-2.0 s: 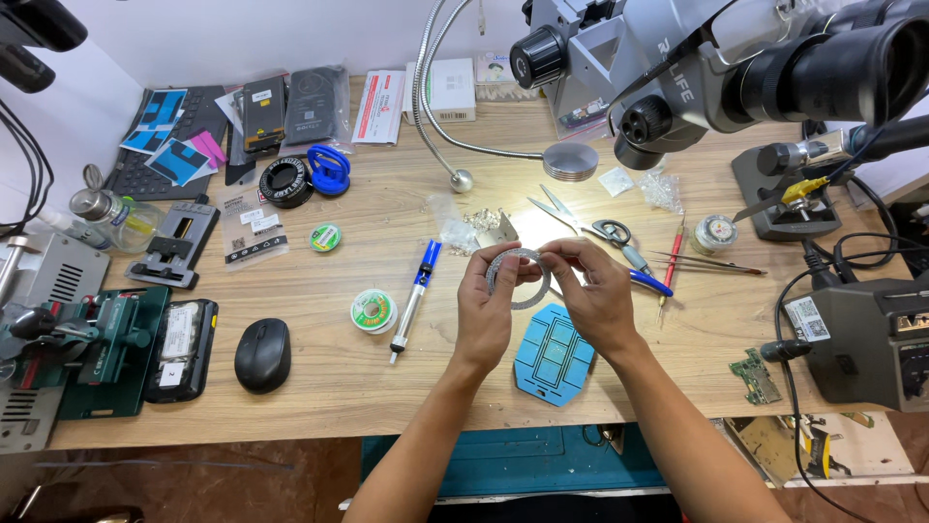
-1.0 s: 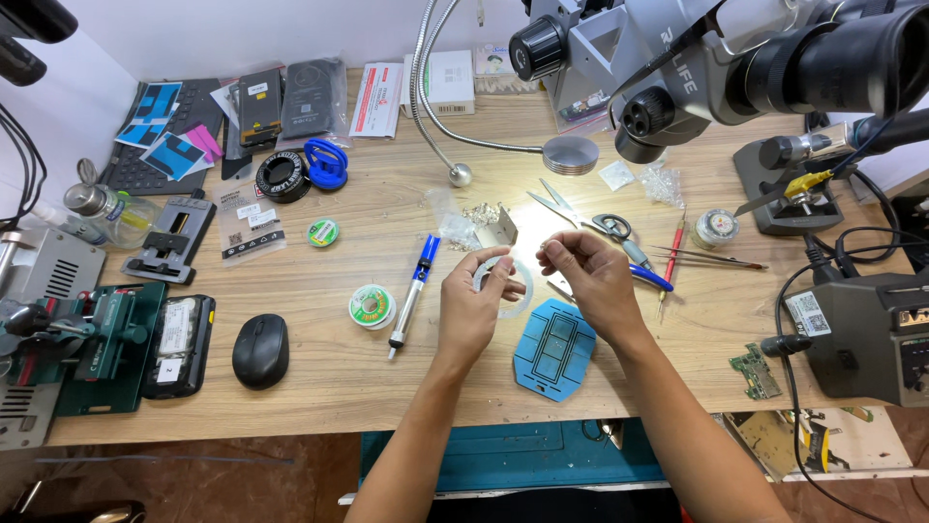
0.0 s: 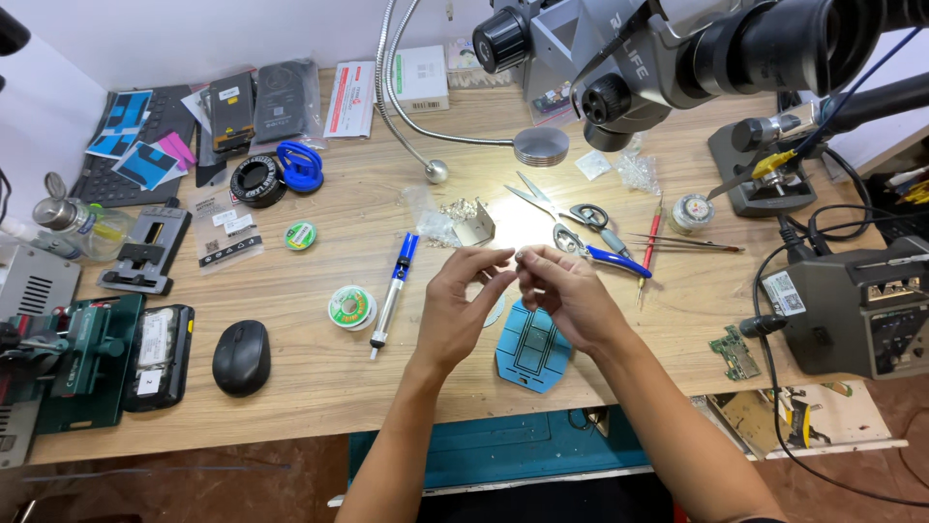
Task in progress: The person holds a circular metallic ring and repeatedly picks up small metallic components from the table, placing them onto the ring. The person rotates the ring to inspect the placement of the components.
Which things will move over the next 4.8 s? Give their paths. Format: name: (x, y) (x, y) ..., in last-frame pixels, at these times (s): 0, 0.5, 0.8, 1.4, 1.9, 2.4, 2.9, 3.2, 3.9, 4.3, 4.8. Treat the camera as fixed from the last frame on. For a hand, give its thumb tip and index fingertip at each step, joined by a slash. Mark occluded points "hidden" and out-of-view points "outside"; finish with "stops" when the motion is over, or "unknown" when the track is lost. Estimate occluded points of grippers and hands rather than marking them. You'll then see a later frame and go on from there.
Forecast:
blue-handled cutting pliers: (601, 256) (582, 255) (579, 253) (530, 255) (529, 254) (529, 255) (531, 257) stops
tiny LED component: (517, 257) (492, 217) (505, 225) (509, 231) (509, 234) (511, 236) stops
left hand: (517, 273)/(514, 249) (497, 228)/(490, 212) (501, 236)/(502, 219) (502, 241)/(506, 229) stops
right hand: (527, 253)/(515, 260) (574, 280)/(593, 244) (577, 262)/(577, 233) (517, 258)/(517, 225) stops

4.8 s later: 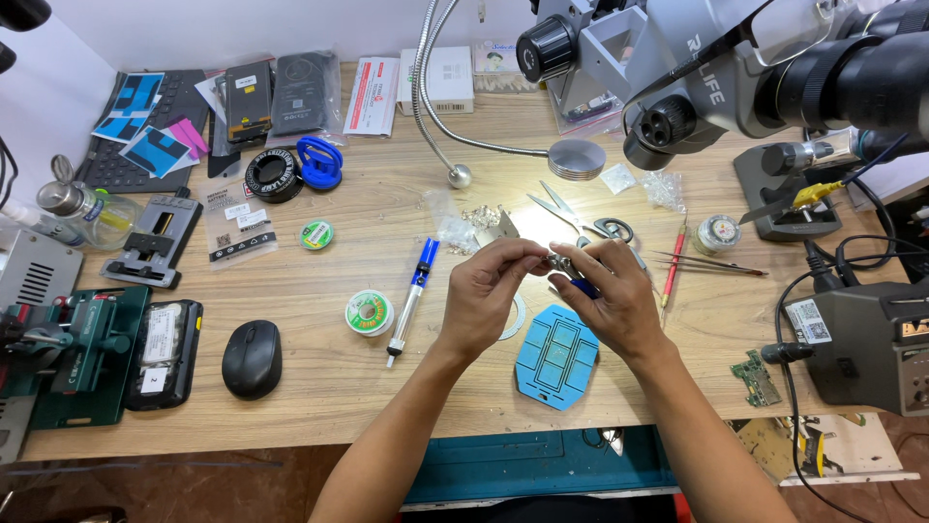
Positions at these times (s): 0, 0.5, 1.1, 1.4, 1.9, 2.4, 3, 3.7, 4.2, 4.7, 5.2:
blue-handled cutting pliers: (578, 279) (576, 279) (579, 282) (593, 269) (592, 280) (628, 283) stops
tiny LED component: (550, 257) (548, 258) (550, 262) (545, 255) (537, 258) (538, 278) (526, 290) (544, 281) (538, 286) stops
left hand: (531, 258)/(543, 250) (530, 257)/(542, 250) (534, 260)/(546, 252) (539, 262)/(540, 246) (530, 261)/(516, 252) (530, 296)/(509, 278) (510, 333)/(468, 265) (515, 338)/(477, 266) (512, 336)/(482, 264) (509, 332)/(482, 264) (515, 341)/(485, 264)
right hand: (550, 276)/(553, 244) (551, 277)/(552, 245) (551, 278)/(553, 253) (574, 265)/(584, 238) (560, 290)/(588, 250) (539, 280)/(540, 272) (528, 295)/(531, 285) (547, 282)/(547, 271) (547, 277)/(545, 261) stops

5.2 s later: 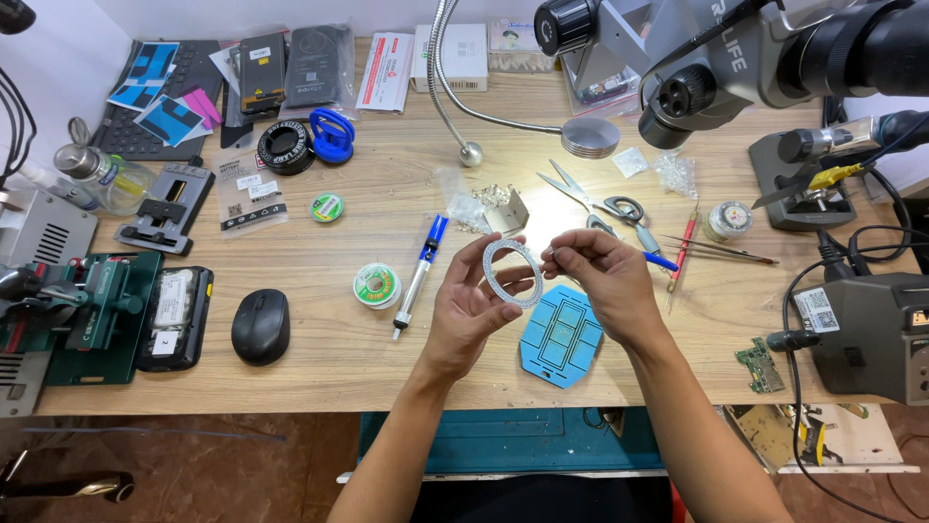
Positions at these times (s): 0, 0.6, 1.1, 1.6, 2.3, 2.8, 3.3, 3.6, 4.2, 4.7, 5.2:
white circular ring board: (512, 273) (518, 279) (519, 281) (520, 282) (520, 282) (524, 283) (519, 285) (527, 290) (526, 294) (506, 283) (499, 283)
left hand: (522, 310)/(495, 235) (528, 322)/(506, 234) (529, 326)/(507, 238) (530, 325)/(508, 238) (531, 325)/(508, 240) (536, 325)/(514, 241) (529, 323)/(508, 244) (535, 334)/(518, 247) (527, 335)/(518, 252) (485, 304)/(502, 250) (470, 301)/(503, 252)
right hand: (554, 249)/(553, 238) (548, 258)/(548, 249) (547, 261)/(547, 254) (548, 260)/(547, 257) (543, 261)/(547, 257) (543, 259)/(545, 262) (541, 263)/(539, 260) (547, 258)/(545, 263) (536, 263)/(538, 262) (533, 350)/(500, 247) (554, 285)/(504, 240)

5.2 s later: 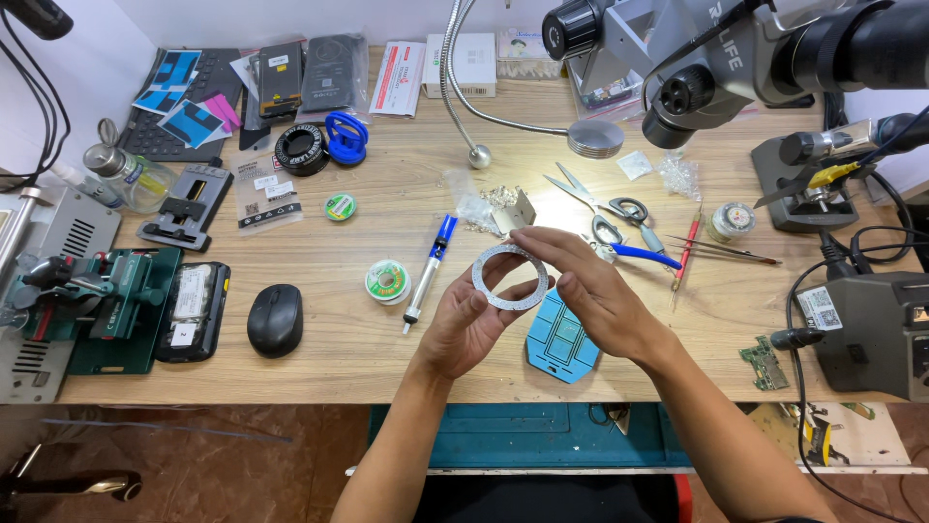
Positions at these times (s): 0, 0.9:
left hand: (482, 292)/(513, 247) (525, 309)/(502, 234)
right hand: (564, 274)/(515, 233) (559, 281)/(554, 253)

